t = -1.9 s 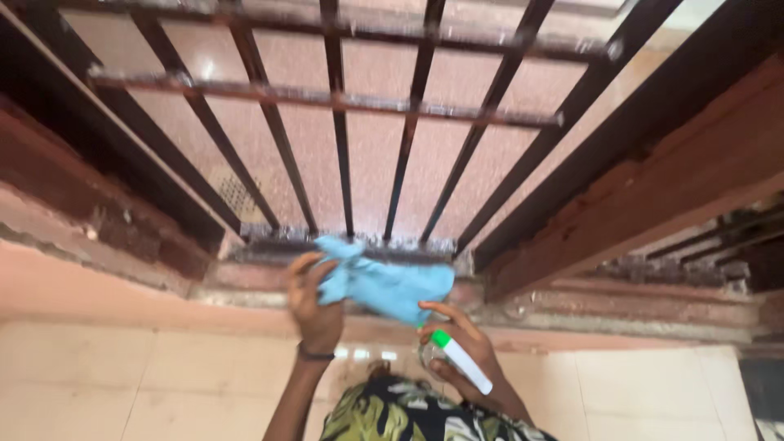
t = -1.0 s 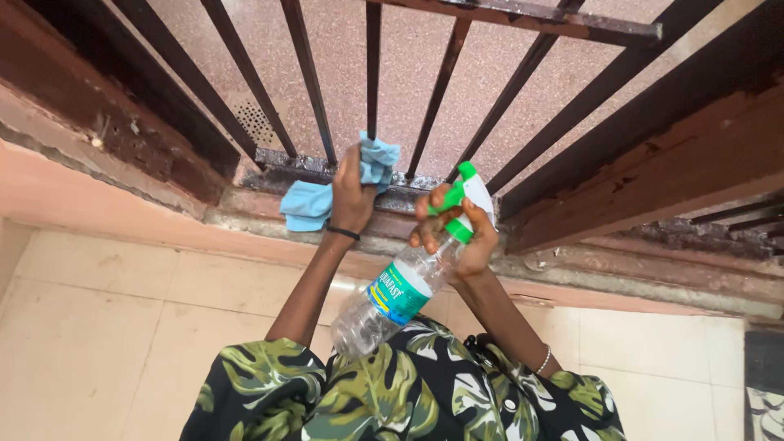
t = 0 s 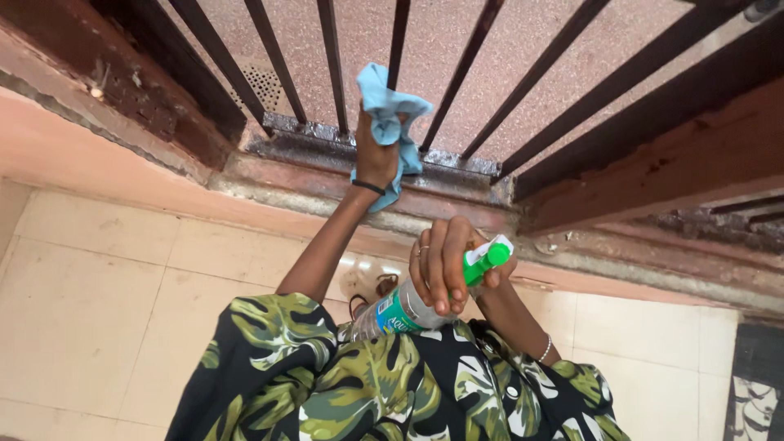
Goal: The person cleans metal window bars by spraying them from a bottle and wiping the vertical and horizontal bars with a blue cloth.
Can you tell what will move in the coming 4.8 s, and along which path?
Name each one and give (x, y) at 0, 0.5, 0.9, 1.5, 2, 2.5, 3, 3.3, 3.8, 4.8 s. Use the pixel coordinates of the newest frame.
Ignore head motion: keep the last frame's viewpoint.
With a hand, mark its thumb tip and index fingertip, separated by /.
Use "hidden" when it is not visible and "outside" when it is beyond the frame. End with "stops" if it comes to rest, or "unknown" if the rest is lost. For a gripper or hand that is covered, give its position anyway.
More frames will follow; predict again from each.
blue cloth: (394, 120) (325, 25) (350, 115) (301, 93) (358, 6) (346, 122) (414, 68) (393, 138) (430, 173) (457, 105)
clear spray bottle with green and white trigger: (416, 300) (415, 286) (452, 286) (451, 281) (438, 289) (446, 292) (461, 298) (478, 300) (514, 304) (514, 312)
left hand: (392, 126)/(375, 104) (361, 40)/(314, 4) (362, 126)/(345, 100) (315, 106)/(286, 79) (359, 46)/(300, 2) (363, 133)/(348, 111) (436, 90)/(404, 37) (392, 155)/(384, 135) (418, 176)/(398, 102) (449, 90)/(454, 54)
right hand: (499, 285)/(465, 296) (460, 235)/(420, 213) (523, 229)/(499, 213) (493, 253)/(491, 221) (450, 271)/(440, 238) (457, 276)/(446, 242) (467, 283)/(455, 250) (485, 283)/(473, 250) (518, 287)/(502, 255) (521, 289)/(505, 258)

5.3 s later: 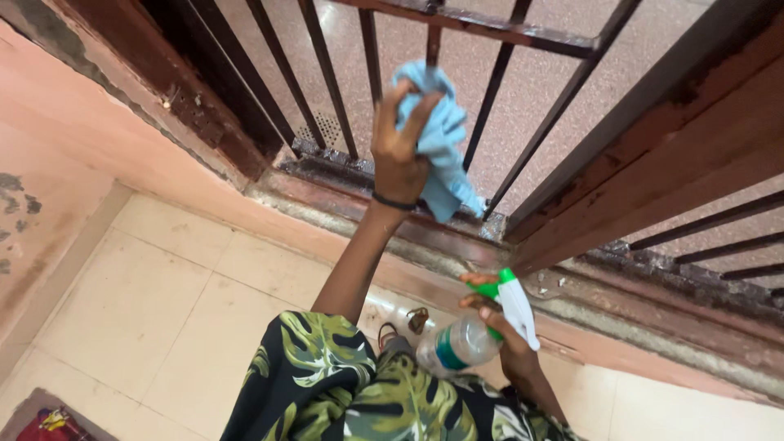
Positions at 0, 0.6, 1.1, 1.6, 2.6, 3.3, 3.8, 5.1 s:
blue cloth: (441, 137) (400, 141) (393, 152) (328, 111) (342, 165) (338, 163) (338, 72) (404, 134)
clear spray bottle with green and white trigger: (472, 336) (441, 303) (436, 298) (425, 294) (447, 271) (451, 279) (454, 282) (463, 278)
left hand: (441, 125)/(436, 92) (391, 124)/(385, 90) (385, 128)/(369, 100) (331, 78)/(313, 42) (323, 136)/(318, 116) (327, 146)/(312, 134) (349, 53)/(293, 24) (417, 122)/(384, 103)
right hand: (483, 315)/(476, 284) (458, 285)/(456, 255) (454, 280)/(454, 250) (437, 278)/(436, 250) (463, 252)/(460, 223) (467, 257)/(462, 230) stops

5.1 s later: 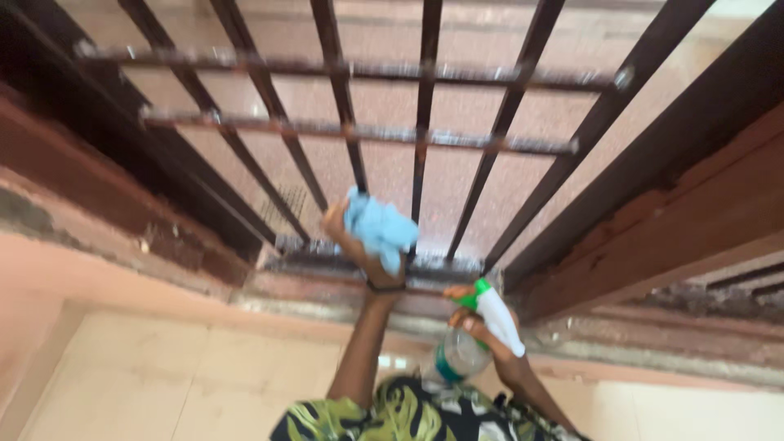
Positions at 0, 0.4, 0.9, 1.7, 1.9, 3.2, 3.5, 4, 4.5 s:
blue cloth: (380, 228) (441, 228) (500, 217) (329, 283) (306, 281) (306, 273) (420, 310) (298, 285) (293, 282)
clear spray bottle with green and white trigger: (466, 348) (471, 375) (467, 376) (495, 373) (492, 374) (465, 371) (456, 365) (466, 365) (468, 361)
left hand: (390, 215)/(354, 203) (430, 218)/(420, 208) (481, 216)/(470, 193) (318, 277)/(320, 255) (306, 282)/(304, 257) (315, 265)/(311, 251) (414, 304)/(423, 283) (316, 279)/(312, 260) (306, 289)/(310, 268)
right hand: (469, 327)/(455, 299) (471, 351)/(459, 325) (472, 357)/(461, 329) (505, 356)/(493, 322) (502, 352)/(492, 320) (472, 348)/(462, 315) (461, 342)/(453, 311) (477, 340)/(470, 307) (475, 338)/(467, 303)

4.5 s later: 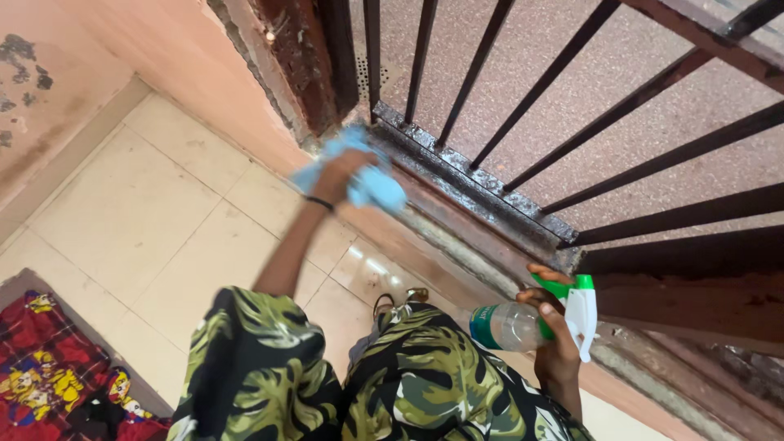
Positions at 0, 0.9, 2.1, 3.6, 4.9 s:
blue cloth: (361, 174) (409, 126) (376, 115) (425, 63) (564, 55)
clear spray bottle with green and white trigger: (521, 326) (506, 316) (508, 323) (580, 378) (523, 341)
left hand: (369, 187)/(384, 169) (418, 123)/(375, 86) (349, 112)/(344, 84) (421, 70)/(399, 29) (564, 108)/(534, 35)
right hand: (540, 309)/(545, 274) (525, 301)/(527, 266) (528, 307)/(527, 274) (603, 369)/(604, 320) (534, 320)/(529, 291)

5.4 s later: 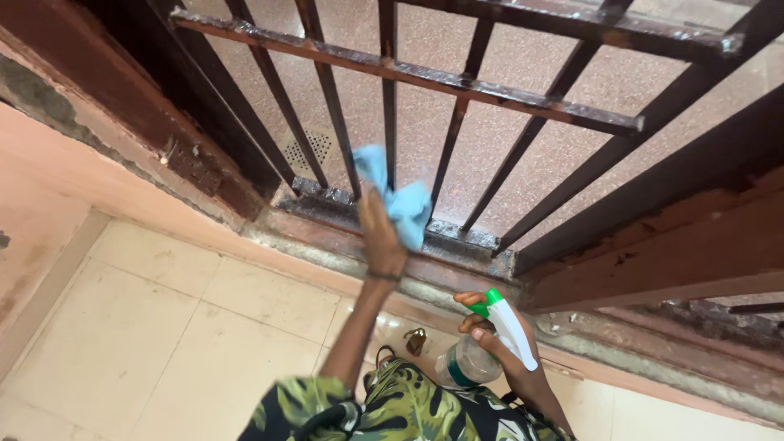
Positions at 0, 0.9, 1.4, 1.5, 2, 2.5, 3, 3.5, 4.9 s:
blue cloth: (398, 200) (464, 193) (529, 174) (540, 168) (475, 241) (358, 244) (459, 269) (303, 223) (393, 254)
clear spray bottle with green and white trigger: (478, 353) (486, 344) (493, 346) (496, 350) (495, 347) (494, 352) (475, 351) (491, 353) (468, 337)
left hand: (406, 213)/(378, 189) (457, 187)/(440, 168) (525, 189)/(493, 138) (541, 173)/(502, 121) (464, 237)/(458, 212) (343, 235)/(348, 220) (451, 273)/(449, 249) (308, 229)/(302, 213) (391, 257)/(404, 240)
right hand: (477, 333)/(469, 307) (487, 327)/(480, 299) (496, 330)/(492, 301) (497, 333)/(493, 303) (497, 330)/(492, 297) (492, 331)/(487, 297) (471, 329)/(465, 297) (483, 330)/(477, 300) (471, 325)/(468, 295)

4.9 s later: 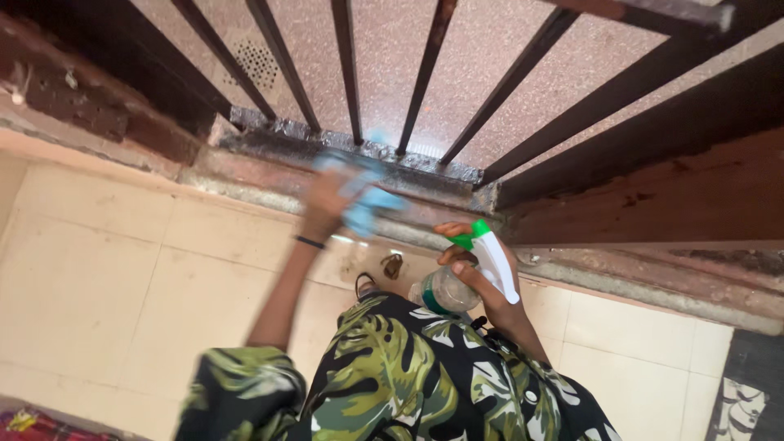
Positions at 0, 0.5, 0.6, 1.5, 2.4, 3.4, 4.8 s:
blue cloth: (363, 194) (408, 198) (429, 208) (405, 215) (339, 179) (360, 130) (516, 69)
left hand: (361, 196)/(374, 176) (390, 211)/(405, 192) (411, 219)/(424, 204) (391, 218)/(398, 204) (348, 182)/(356, 162) (365, 129)/(366, 110) (548, 56)/(536, 6)
right hand: (458, 268)/(453, 236) (453, 267)/(446, 234) (451, 269)/(445, 234) (434, 262)/(428, 258) (463, 254)/(460, 230) (456, 260)/(459, 228) (464, 276)/(463, 244)

